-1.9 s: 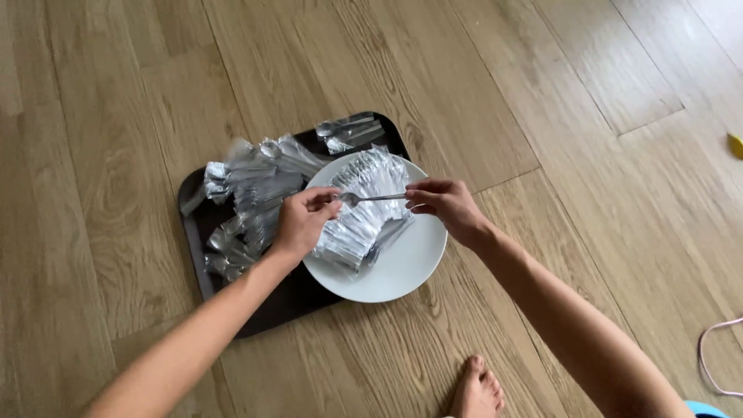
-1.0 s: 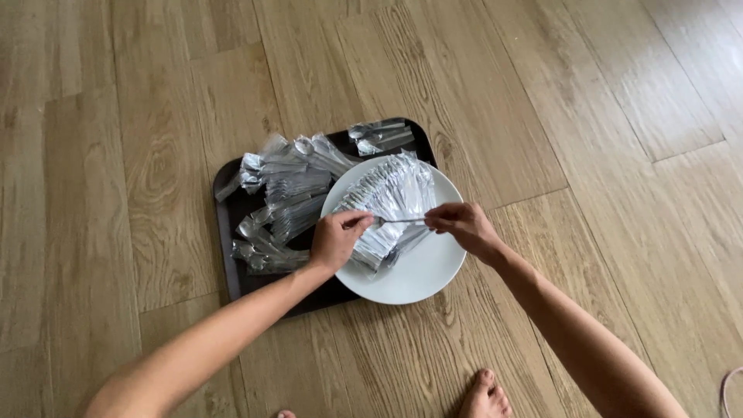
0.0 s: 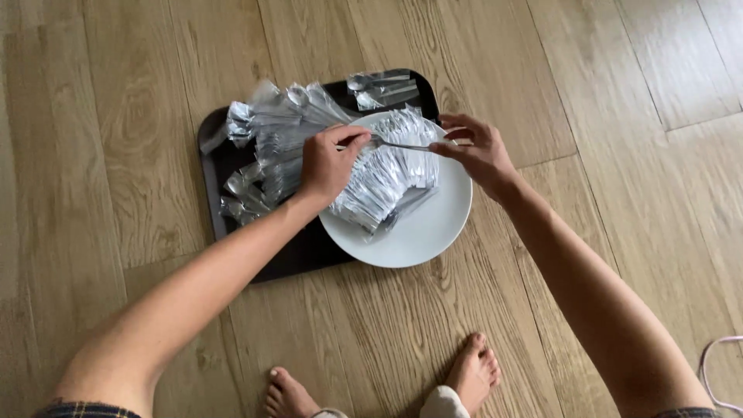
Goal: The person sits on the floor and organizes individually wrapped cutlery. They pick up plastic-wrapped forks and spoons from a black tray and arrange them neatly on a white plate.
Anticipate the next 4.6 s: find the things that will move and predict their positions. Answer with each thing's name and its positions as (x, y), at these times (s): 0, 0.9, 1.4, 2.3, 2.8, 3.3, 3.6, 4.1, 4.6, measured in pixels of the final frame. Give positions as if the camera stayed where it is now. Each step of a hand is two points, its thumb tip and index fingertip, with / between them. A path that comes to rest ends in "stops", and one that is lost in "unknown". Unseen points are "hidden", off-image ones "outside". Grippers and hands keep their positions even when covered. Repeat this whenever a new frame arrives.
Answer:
metal fork: (397, 145) (393, 161) (409, 182) (404, 211) stops
left hand: (368, 130)/(369, 129) (369, 159)/(370, 149) (387, 185)/(382, 181) (374, 257)/(382, 241) (381, 261)/(393, 235) (379, 259)/(390, 234) (381, 258)/(394, 235) (383, 263)/(397, 239) (380, 265)/(392, 238)
right hand: (429, 147)/(441, 117) (417, 169)/(426, 141) (422, 184)/(420, 178) (426, 206)/(424, 207) (419, 216)/(413, 197) (414, 213)/(410, 196) stops

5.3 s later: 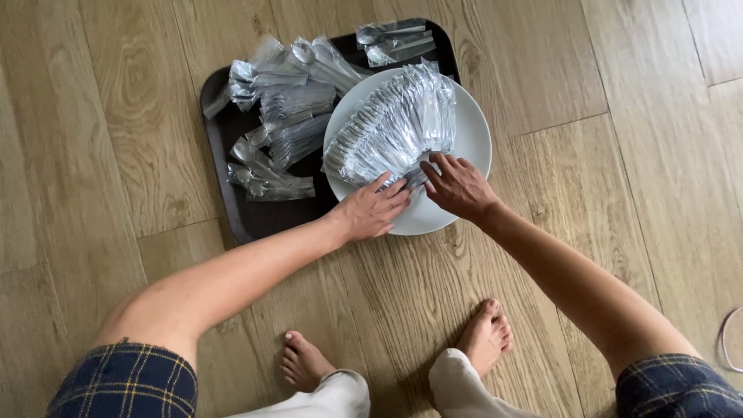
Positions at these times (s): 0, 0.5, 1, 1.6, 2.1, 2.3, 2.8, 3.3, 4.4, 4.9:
right hand: (425, 182)/(421, 165) (424, 175)/(423, 164) (422, 176)/(423, 163) (426, 179)/(420, 164) (427, 180)/(428, 177) (426, 179)/(426, 176) (426, 180)/(430, 177) (427, 179)/(430, 173) (430, 180)/(435, 170) (436, 183)/(436, 173)

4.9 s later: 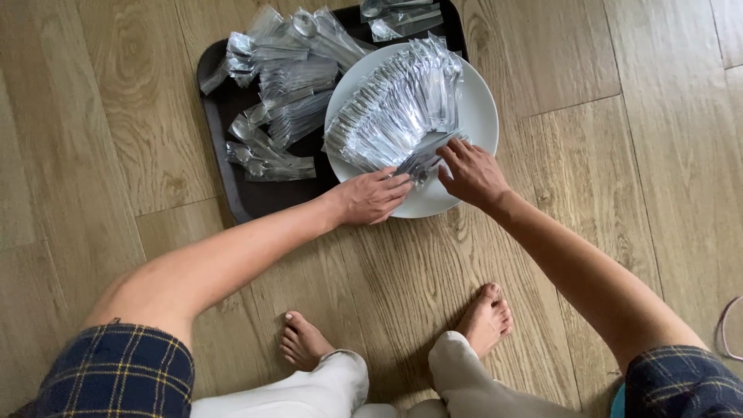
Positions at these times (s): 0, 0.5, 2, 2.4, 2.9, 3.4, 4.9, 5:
plastic-wrapped spoon: (265, 111) (265, 111) (265, 111) (265, 111) (265, 111) (265, 111) (274, 118) (276, 123)
left hand: (391, 211)/(403, 195) (399, 188)/(411, 164) (405, 194)/(414, 173) (405, 198)/(415, 180) (404, 203)/(410, 182) (404, 207)/(414, 184) (262, 130)/(264, 110) (265, 128)/(266, 117)
right hand: (438, 165)/(439, 155) (430, 162)/(431, 146) (429, 160)/(429, 149) (430, 157)/(427, 148) (429, 157)/(427, 148) (432, 171)/(427, 151) (293, 125)/(290, 118) (293, 127)/(293, 122)

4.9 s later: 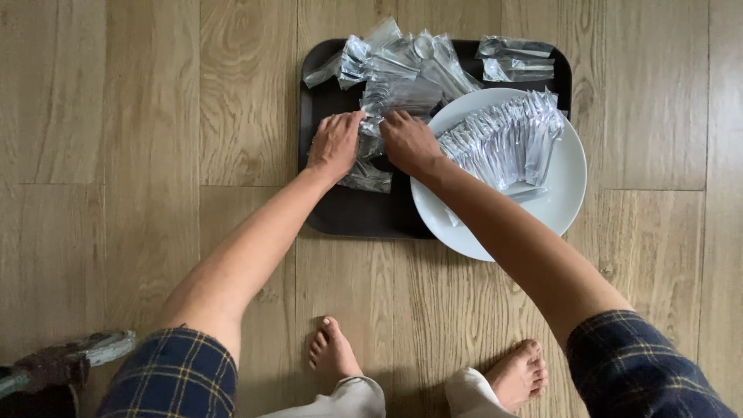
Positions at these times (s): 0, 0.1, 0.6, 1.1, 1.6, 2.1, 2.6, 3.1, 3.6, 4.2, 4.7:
plastic-wrapped spoon: (371, 128) (373, 133) (432, 180) (474, 188) (470, 176) (456, 177) (455, 181) (447, 177) stops
left hand: (353, 134)/(362, 117) (357, 134)/(363, 124) (423, 168)/(425, 170) (456, 171)/(459, 159) (438, 168)/(443, 156) (429, 157)/(431, 146) (434, 154)/(432, 141) (427, 159)/(430, 147) stops
right hand: (384, 137)/(383, 131) (384, 140)/(385, 135) (446, 194)/(443, 191) (488, 213)/(485, 200) (484, 194)/(484, 184) (473, 199)/(471, 191) (457, 207)/(462, 191) (461, 201)/(459, 194) (462, 207)/(457, 196) (456, 202)/(455, 191) (454, 208)/(453, 192)

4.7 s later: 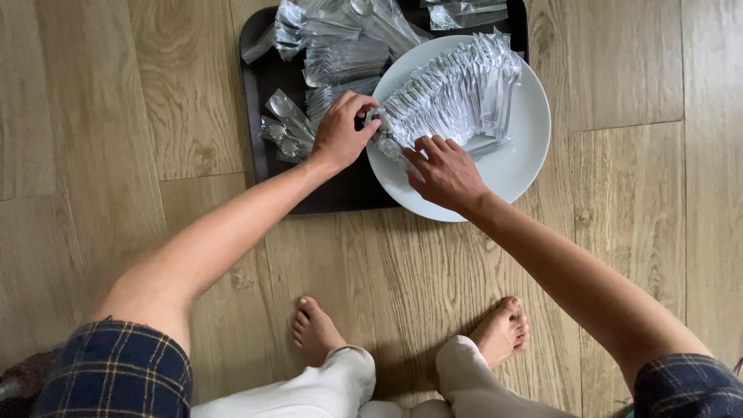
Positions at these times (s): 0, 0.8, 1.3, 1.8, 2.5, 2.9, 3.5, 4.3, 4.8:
plastic-wrapped spoon: (390, 139) (395, 147) (395, 149) (381, 185) (388, 184) (419, 122) (476, 72) stops
left hand: (379, 125)/(376, 108) (377, 127)/(374, 111) (379, 129)/(376, 113) (368, 133)/(366, 121) (361, 178)/(363, 156) (395, 97)/(404, 98) (455, 51)/(458, 45) (457, 38)/(463, 32) (465, 49)/(468, 27)
right hand: (408, 170)/(404, 154) (421, 174)/(421, 152) (421, 170)/(414, 156) (415, 183)/(409, 175) (398, 203)/(397, 182) (434, 146)/(431, 133) (470, 112)/(483, 82) (486, 106)/(486, 95) (498, 87)/(515, 70)

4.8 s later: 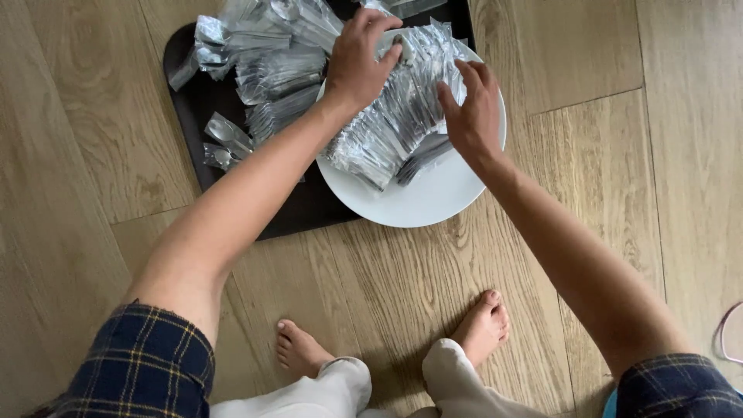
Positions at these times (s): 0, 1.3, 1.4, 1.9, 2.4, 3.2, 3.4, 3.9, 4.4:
plastic-wrapped spoon: (420, 66) (416, 67) (417, 66) (417, 74) (408, 73) stops
plastic-wrapped spoon: (231, 136) (231, 136) (231, 136) (231, 136) (231, 136) (231, 136) (231, 136) (267, 164) (268, 178)
left hand: (400, 45)/(398, 20) (404, 59)/(401, 30) (404, 60)/(401, 29) (400, 48)/(397, 24) (388, 60)/(384, 28) (275, 161)/(262, 133) (265, 199)/(261, 170) (292, 206)/(288, 203) (266, 200)/(264, 168)
right hand: (439, 83)/(456, 61) (425, 73)/(430, 48) (426, 74)/(430, 48) (429, 76)/(439, 55) (427, 84)/(435, 58) (353, 92)/(345, 80) (302, 168)/(302, 164) (288, 190)/(281, 173) (306, 211)/(302, 204)

